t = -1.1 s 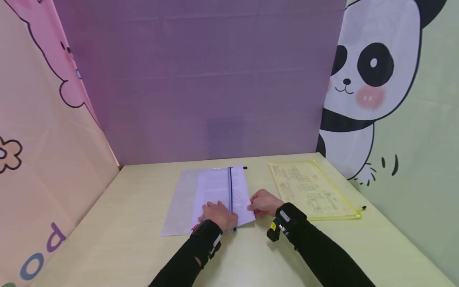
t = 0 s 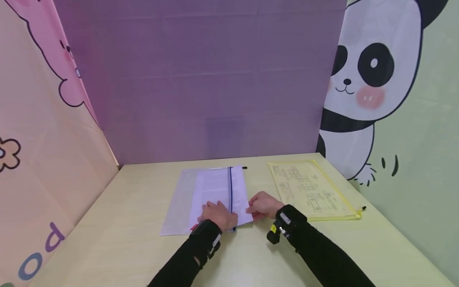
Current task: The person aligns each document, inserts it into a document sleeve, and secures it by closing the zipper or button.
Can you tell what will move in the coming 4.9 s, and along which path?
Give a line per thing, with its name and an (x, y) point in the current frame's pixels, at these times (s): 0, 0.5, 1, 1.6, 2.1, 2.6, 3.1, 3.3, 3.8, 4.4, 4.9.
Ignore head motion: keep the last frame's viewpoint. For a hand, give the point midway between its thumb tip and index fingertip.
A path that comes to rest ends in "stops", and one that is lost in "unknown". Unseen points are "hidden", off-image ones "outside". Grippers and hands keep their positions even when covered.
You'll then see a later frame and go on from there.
white printed document: (220, 197) (214, 197) (213, 198) (211, 197) (206, 198) (205, 198) (203, 198) (203, 199) (203, 199) stops
right hand: (248, 210) (242, 211) (239, 212) (240, 210) (235, 210) (233, 211) (233, 210) (231, 211) (232, 211) (233, 212) (245, 208)

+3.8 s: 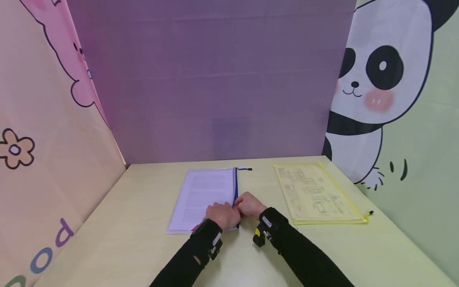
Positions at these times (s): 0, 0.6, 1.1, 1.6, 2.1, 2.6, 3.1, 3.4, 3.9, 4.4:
clear document sleeve with blue zipper: (208, 199) (209, 200) (211, 200) (219, 199) (226, 201) stops
white printed document: (208, 199) (209, 199) (211, 200) (219, 199) (226, 200) stops
left hand: (233, 212) (234, 212) (233, 216) (232, 221) (225, 225) stops
right hand: (237, 212) (238, 213) (250, 209) (264, 203) (278, 192) (279, 196) (283, 194) (282, 197) (280, 200) (277, 201)

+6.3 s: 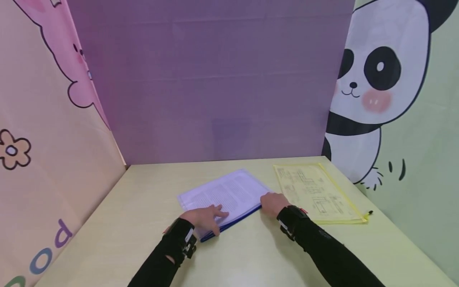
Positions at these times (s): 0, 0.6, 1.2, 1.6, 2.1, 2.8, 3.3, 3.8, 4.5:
right hand: (267, 208) (265, 209) (262, 211) (262, 211) (255, 216) (255, 216) (252, 218) (250, 221) (242, 226)

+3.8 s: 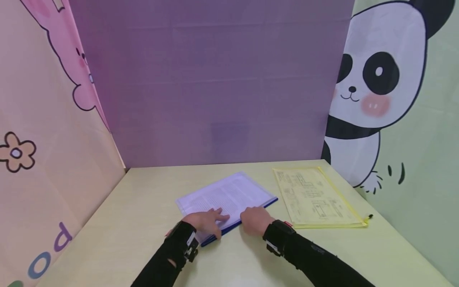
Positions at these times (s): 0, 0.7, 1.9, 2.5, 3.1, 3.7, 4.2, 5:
clear document sleeve with blue zipper: (226, 204) (226, 204) (226, 204) (224, 205) (219, 206) stops
white printed document: (226, 203) (226, 203) (226, 203) (223, 204) (217, 206) stops
right hand: (249, 224) (241, 229) (234, 233) (236, 233) (249, 223) (252, 214) (252, 219) (252, 221)

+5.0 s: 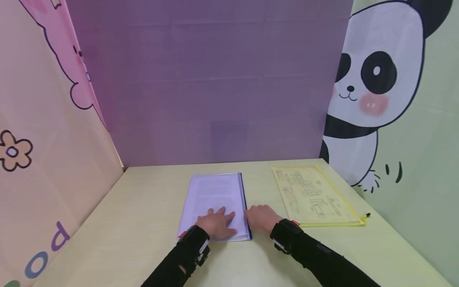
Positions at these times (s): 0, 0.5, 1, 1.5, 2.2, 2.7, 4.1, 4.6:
clear document sleeve with blue zipper: (215, 206) (215, 205) (215, 205) (215, 205) (215, 205) (214, 205) (211, 198) (211, 197)
white printed document: (214, 205) (213, 204) (213, 205) (213, 204) (214, 204) (213, 204) (209, 197) (209, 197)
right hand: (251, 220) (251, 223) (252, 226) (253, 228) (253, 232) (253, 233) (250, 227) (251, 229)

